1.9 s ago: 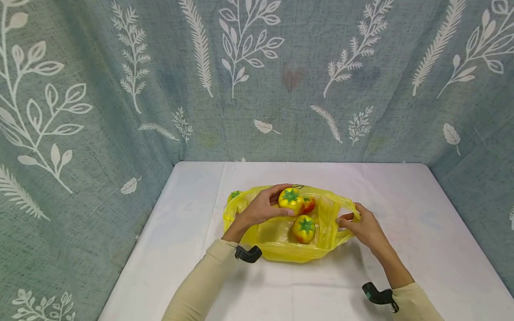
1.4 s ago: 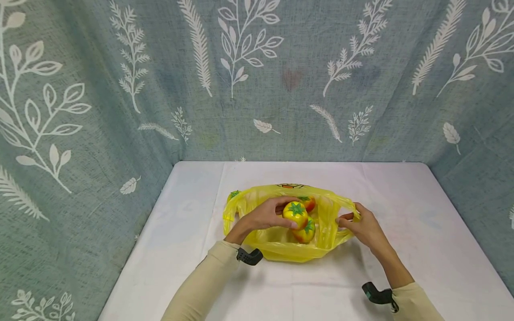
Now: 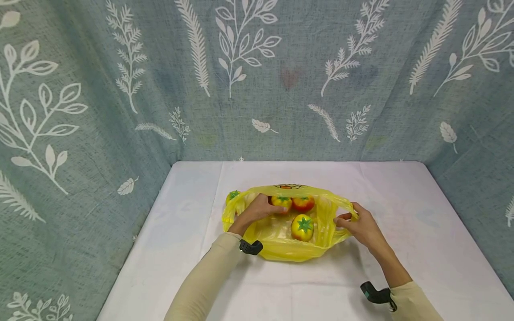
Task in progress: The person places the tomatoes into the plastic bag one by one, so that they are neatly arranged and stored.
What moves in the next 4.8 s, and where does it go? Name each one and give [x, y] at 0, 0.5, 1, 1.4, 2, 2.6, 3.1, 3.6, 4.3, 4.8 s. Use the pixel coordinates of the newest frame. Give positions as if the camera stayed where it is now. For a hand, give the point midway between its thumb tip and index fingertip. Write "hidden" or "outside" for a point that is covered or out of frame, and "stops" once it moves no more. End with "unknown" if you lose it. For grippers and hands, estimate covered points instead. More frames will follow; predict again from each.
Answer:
left hand: [277, 203] [277, 204] [277, 201] [276, 201] [255, 184] [208, 176] [211, 192] [216, 197] [222, 197] [224, 197]

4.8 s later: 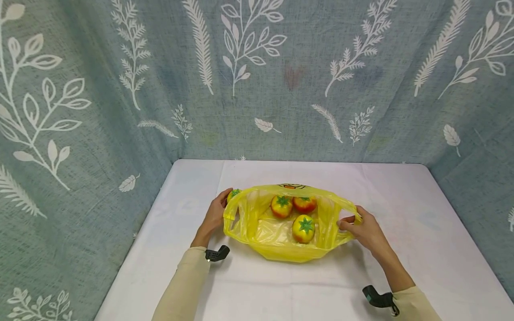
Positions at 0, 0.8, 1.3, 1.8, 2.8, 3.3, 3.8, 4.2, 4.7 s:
yellow-red tomato with green top: [235, 198] [229, 198] [222, 198] [214, 193] [237, 175] [262, 183] [280, 195] [285, 206] [285, 213]
left hand: [225, 196] [219, 196] [212, 195] [204, 190] [227, 172] [253, 179] [272, 193] [277, 203] [278, 211]

